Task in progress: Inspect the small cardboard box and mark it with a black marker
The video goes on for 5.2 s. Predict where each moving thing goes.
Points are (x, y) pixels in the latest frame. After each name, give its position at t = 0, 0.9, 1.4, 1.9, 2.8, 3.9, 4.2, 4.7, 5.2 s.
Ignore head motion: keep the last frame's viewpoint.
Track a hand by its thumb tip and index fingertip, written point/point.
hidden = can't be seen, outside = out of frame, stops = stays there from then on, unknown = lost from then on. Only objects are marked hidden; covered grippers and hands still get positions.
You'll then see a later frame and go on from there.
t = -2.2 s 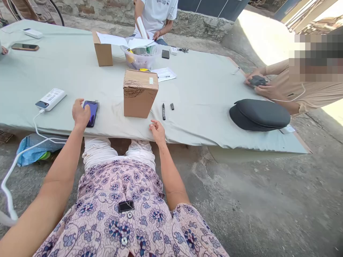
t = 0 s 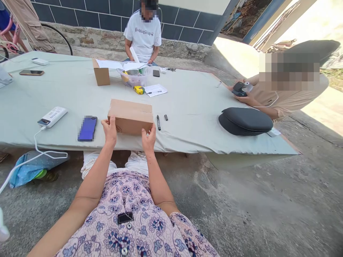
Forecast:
right hand: (143, 130)/(149, 122) (135, 121)/(146, 117) (146, 122)/(146, 117) (151, 122)/(147, 118) (151, 125)/(150, 118) (121, 115)/(126, 101) (104, 120)/(112, 102) (112, 110)/(112, 112) (147, 108)/(145, 109)

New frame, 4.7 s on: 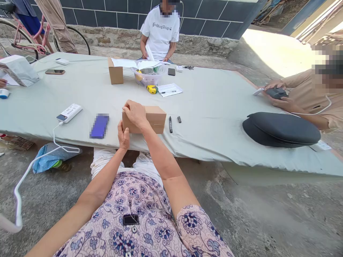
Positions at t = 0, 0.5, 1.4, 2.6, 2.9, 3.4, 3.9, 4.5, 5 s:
small brown cardboard box with printed corner: (144, 119) (143, 122) (140, 119) (152, 115) (147, 113) (145, 112) (148, 112) (149, 115) (146, 116)
left hand: (127, 127)/(124, 120) (123, 124)/(122, 120) (137, 125)/(121, 119) unknown
right hand: (123, 109)/(123, 111) (159, 108)/(157, 109) (142, 124)/(159, 119) (166, 126)/(167, 119) (154, 120)/(155, 113) (155, 116)/(156, 111) (156, 115)/(153, 112) (154, 126)/(152, 115) (150, 123)/(173, 109)

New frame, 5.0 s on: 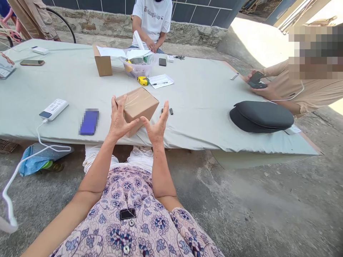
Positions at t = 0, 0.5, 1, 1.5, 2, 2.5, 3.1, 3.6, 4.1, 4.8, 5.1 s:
left hand: (141, 123)/(126, 97) (139, 116)/(125, 95) (139, 114)/(119, 94) (134, 112)/(123, 102) (131, 109)/(118, 99) (146, 117)/(142, 103) (141, 114)/(140, 109) (133, 110)/(133, 109) (117, 110)/(119, 113) (124, 113)/(120, 106) (129, 115)/(123, 107)
right hand: (141, 117)/(164, 101) (144, 112)/(159, 105) (146, 114)/(157, 108) (152, 116)/(155, 108) (151, 120)/(152, 113) (146, 130)/(147, 125) (150, 127)/(147, 126) (146, 128)/(146, 127) (161, 117)/(159, 115) (155, 121)/(154, 118) (155, 121)/(154, 118)

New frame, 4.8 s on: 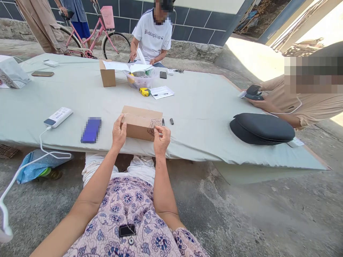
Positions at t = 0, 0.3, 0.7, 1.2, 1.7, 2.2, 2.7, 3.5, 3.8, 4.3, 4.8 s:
small brown cardboard box with printed corner: (141, 123) (142, 123) (142, 123) (141, 123) (141, 123) (141, 124) (141, 122) (138, 120) (142, 116) (142, 113) (144, 117)
left hand: (126, 122)/(123, 114) (131, 124)/(125, 115) (136, 126)/(124, 116) (134, 125)/(125, 116) (128, 124)/(125, 116) (131, 124)/(125, 116) (128, 122)/(126, 114) (122, 123)/(120, 116) (119, 123)/(119, 119) (128, 129)/(126, 129) (128, 130)/(127, 130)
right hand: (156, 130)/(155, 127) (156, 130)/(155, 127) (156, 130)/(154, 127) (156, 130)/(155, 127) (156, 130)/(155, 127) (151, 127)/(155, 126) (154, 127)/(155, 126) (155, 130)/(156, 128) (171, 116)/(164, 124) (159, 125)/(157, 121) (153, 130)/(155, 125)

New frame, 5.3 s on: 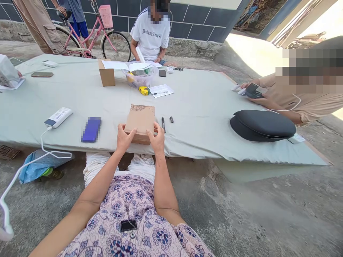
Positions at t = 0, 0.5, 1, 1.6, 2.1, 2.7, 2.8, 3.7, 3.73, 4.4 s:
left hand: (136, 129)/(126, 125) (139, 130)/(127, 122) (135, 129)/(124, 122) (122, 122)/(117, 119) (131, 128)/(124, 124) (132, 126)/(118, 122) (130, 126)/(118, 122) (118, 132)/(118, 132) (118, 132)/(117, 131) (134, 129)/(118, 120)
right hand: (147, 129)/(153, 123) (142, 130)/(151, 122) (147, 133)/(151, 123) (154, 119)/(162, 112) (149, 124)/(163, 117) (147, 126)/(160, 121) (151, 126)/(159, 122) (153, 136)/(153, 136) (154, 136)/(153, 136) (146, 129)/(162, 122)

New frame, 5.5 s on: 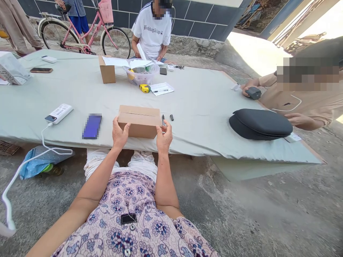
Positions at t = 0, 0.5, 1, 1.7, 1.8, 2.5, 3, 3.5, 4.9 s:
small brown cardboard box with printed corner: (139, 121) (139, 121) (139, 120) (139, 119) (139, 119) (140, 118) (139, 118) (139, 118) (137, 112)
left hand: (129, 124)/(119, 116) (125, 123)/(119, 116) (124, 123)/(119, 115) (121, 132)/(120, 131) (121, 131)/(120, 131) (122, 127)/(120, 125) (135, 130)/(118, 118) (130, 127)/(118, 117) (129, 123)/(123, 112)
right hand: (158, 126)/(163, 121) (160, 126)/(160, 124) (156, 133)/(155, 132) (155, 135)/(154, 134) (155, 134)/(154, 134) (157, 131)/(157, 132) (143, 129)/(160, 123) (152, 129)/(161, 125) (133, 127)/(129, 122)

